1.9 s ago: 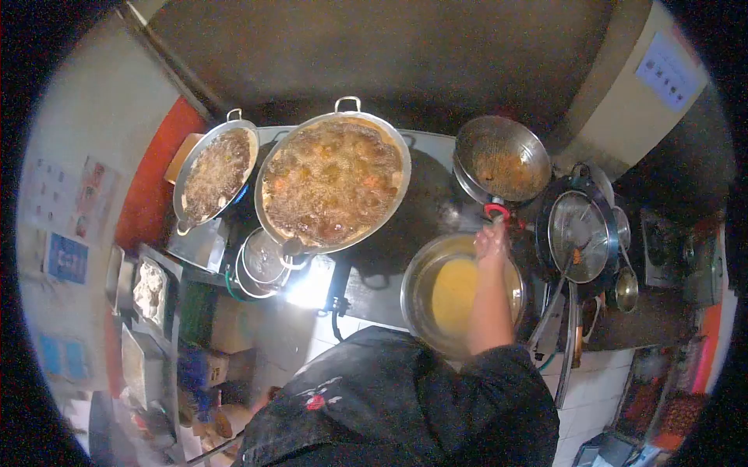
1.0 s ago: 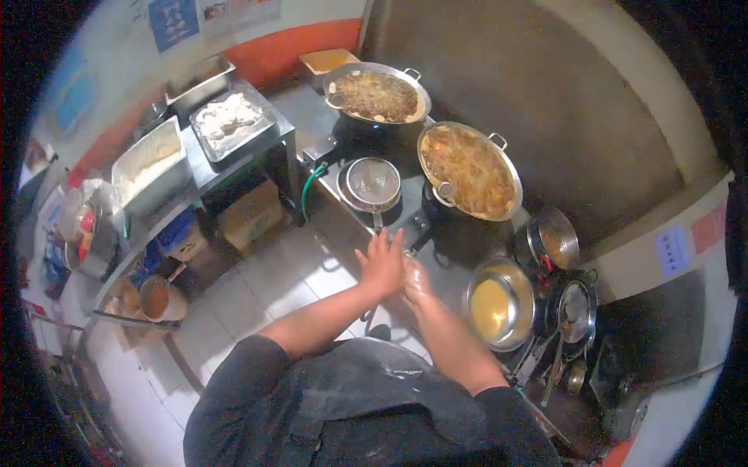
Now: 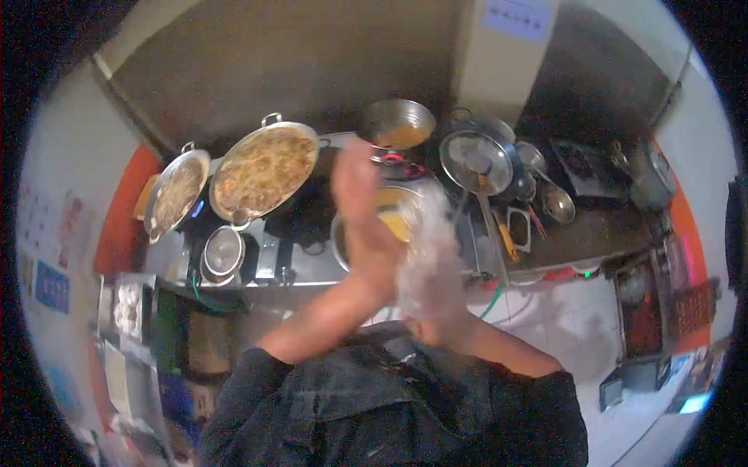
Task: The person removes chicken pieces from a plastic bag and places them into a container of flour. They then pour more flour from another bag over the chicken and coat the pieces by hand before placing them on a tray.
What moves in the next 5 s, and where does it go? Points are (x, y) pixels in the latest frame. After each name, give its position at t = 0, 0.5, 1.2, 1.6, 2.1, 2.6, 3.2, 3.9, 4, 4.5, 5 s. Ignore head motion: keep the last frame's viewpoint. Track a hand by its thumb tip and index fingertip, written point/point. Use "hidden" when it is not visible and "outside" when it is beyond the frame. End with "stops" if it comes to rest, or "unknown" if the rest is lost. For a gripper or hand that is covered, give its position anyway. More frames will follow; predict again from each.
left hand: (424, 208)/(361, 162) (398, 304)/(403, 260) (181, 402)/(110, 350) (207, 446)/(197, 439) outside outside (194, 452)/(197, 455) (162, 404)/(164, 404) (162, 404)/(163, 404) (166, 410)/(168, 410) (189, 453)/(188, 448)
right hand: (392, 317)/(394, 279) (451, 294)/(449, 284) (415, 313)/(414, 299) (298, 355)/(294, 352) (187, 305)/(191, 307) (203, 279)/(208, 282) (210, 336)/(218, 337) (282, 291)/(288, 289) (282, 289)/(285, 289) (278, 294)/(281, 295) (197, 335)/(200, 335)

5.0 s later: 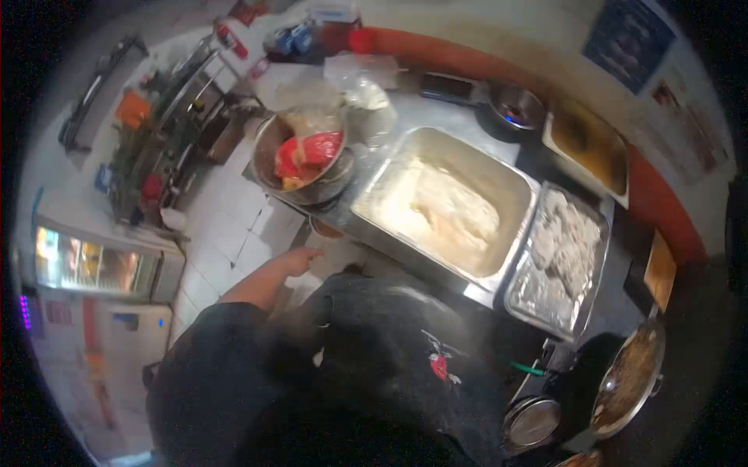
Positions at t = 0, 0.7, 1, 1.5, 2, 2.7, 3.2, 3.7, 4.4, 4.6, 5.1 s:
left hand: (310, 265)/(321, 255) (242, 184)/(257, 175) (303, 178)/(327, 159) (417, 188)/(410, 181) (451, 179)/(442, 178) (420, 202)/(416, 193) (423, 206)/(425, 204) (420, 240)/(417, 239) (425, 197)/(419, 186) (434, 168)/(436, 159) (450, 186)/(463, 174)
right hand: (472, 376)/(471, 375) (479, 249)/(480, 239) (458, 222)/(461, 214) (448, 187)/(458, 186) (452, 210)/(450, 203) (442, 185)/(435, 177) (465, 173)/(444, 164) (478, 168)/(470, 165) (439, 198)/(445, 203) (431, 195)/(443, 193) (457, 199)/(469, 192)

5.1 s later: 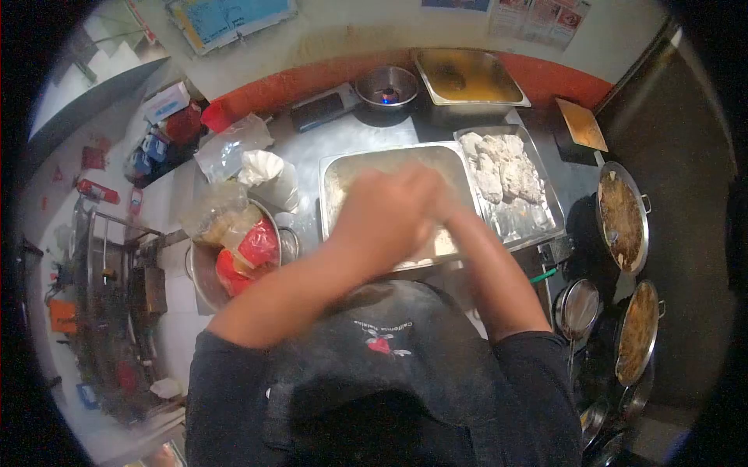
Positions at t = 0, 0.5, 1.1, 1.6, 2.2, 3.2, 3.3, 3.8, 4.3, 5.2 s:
left hand: (417, 206)/(423, 189) (380, 203)/(377, 204) (421, 209)/(412, 213) (441, 211)/(444, 191) (427, 188)/(426, 192) (412, 155)/(385, 128) (456, 141)/(411, 102) (443, 103)/(461, 88) (382, 117)/(363, 109) (387, 228)/(379, 219)
right hand: (402, 202)/(405, 188) (502, 177)/(483, 178) (452, 214)/(458, 210) (454, 221)/(461, 217) (440, 228)/(429, 219) (437, 186)/(440, 170) (437, 165)/(437, 152) (390, 204)/(379, 191) (431, 209)/(440, 205) (398, 231)/(392, 225)

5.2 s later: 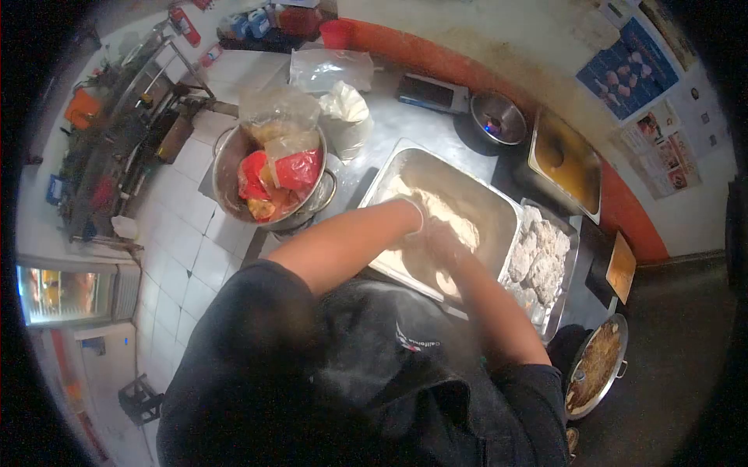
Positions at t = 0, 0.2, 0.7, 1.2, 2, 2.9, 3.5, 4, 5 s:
deep steel pan of flour: (439, 226) (439, 226) (439, 226) (439, 226) (419, 217) (439, 213) stops
clear plastic bag of flour: (346, 118) (346, 118) (346, 118) (346, 118) (346, 118) (346, 118) (347, 121) (344, 150) (340, 159)
green-handled knife: hidden (346, 215) hidden hidden hidden hidden (345, 176) (361, 170) (399, 158)
left hand: (414, 236)/(413, 223) (397, 268)/(398, 248) (410, 251)/(413, 236) (395, 242)/(397, 219) (388, 155)/(384, 136) (233, 159)/(236, 134) (346, 85)/(345, 87) (341, 124)/(346, 121) (306, 128)/(310, 123)
right hand: (420, 244)/(420, 235) (429, 261)/(425, 258) (428, 252)/(434, 232) (454, 256)/(458, 258) (445, 269)/(446, 273) (319, 184)/(324, 183) (319, 181)/(327, 180) (360, 178)/(365, 176) (366, 163)/(369, 160)

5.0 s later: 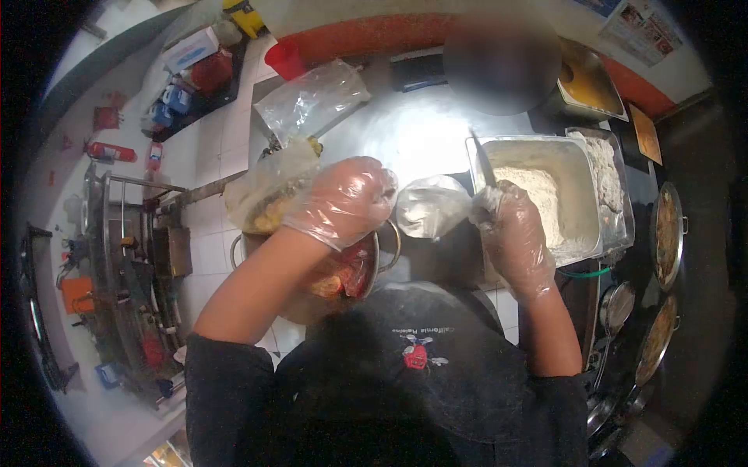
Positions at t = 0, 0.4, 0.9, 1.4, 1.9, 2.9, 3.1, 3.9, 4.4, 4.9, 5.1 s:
clear plastic bag of flour: (431, 207) (438, 207) (439, 207) (420, 190) (422, 204) (425, 208) (422, 208) stops
green-handled knife: (484, 170) (504, 160) (515, 162) (473, 125) (457, 216) hidden hidden hidden hidden hidden (454, 234)
clear plastic bag of chicken pieces: (271, 196) (271, 196) (271, 196) (271, 196) (271, 196) (271, 196) (271, 196) (271, 196) (290, 208) (218, 281) (276, 263)
left hand: (387, 201)/(383, 191) (397, 205)/(387, 195) (389, 209)/(385, 206) (413, 167)/(410, 152) (420, 196)/(411, 184) (426, 189)/(412, 180) (408, 213)/(402, 183) (252, 237)/(217, 218) (277, 204)/(268, 202) (146, 258)/(150, 240) (209, 220)/(203, 205)
right hand: (483, 207)/(483, 202) (482, 200)/(482, 198) (489, 198)/(492, 197) (471, 166)/(468, 119) (485, 269)/(482, 246) (446, 286)/(445, 281) (440, 265)/(440, 261) (346, 269)/(336, 240) (341, 292)/(336, 284) (426, 283)/(435, 277) (434, 250)/(433, 250)

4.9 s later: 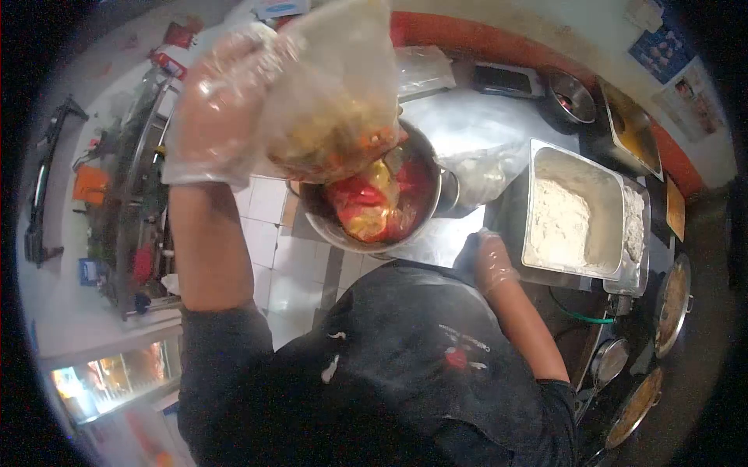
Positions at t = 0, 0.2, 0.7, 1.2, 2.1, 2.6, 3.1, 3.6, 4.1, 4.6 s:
green-handled knife: hidden (493, 226) (487, 285) (354, 183) (424, 162) (470, 218) (451, 211) (451, 211) hidden hidden
clear plastic bag of chicken pieces: (332, 117) (345, 173) (347, 184) (366, 138) (346, 147) (346, 157) (372, 140) (352, 181) (374, 168) (356, 192)
left hand: (289, 56)/(296, 52) (309, 102)/(303, 93) (306, 140)/(296, 136) (337, 172)/(344, 157) (320, 161)/(318, 162) (314, 157)/(322, 150) (357, 141)/(343, 135) (323, 96)/(317, 96) (358, 143)/(358, 123) (329, 140)/(335, 120)
right hand: (465, 251)/(473, 250) (472, 235)/(469, 237) (474, 315)/(477, 298) (363, 220)/(359, 203) (447, 200)/(447, 177) (465, 232)/(471, 218) (340, 186)/(339, 172) (369, 248)/(387, 241) (376, 200)/(378, 185) (379, 195)/(371, 174)

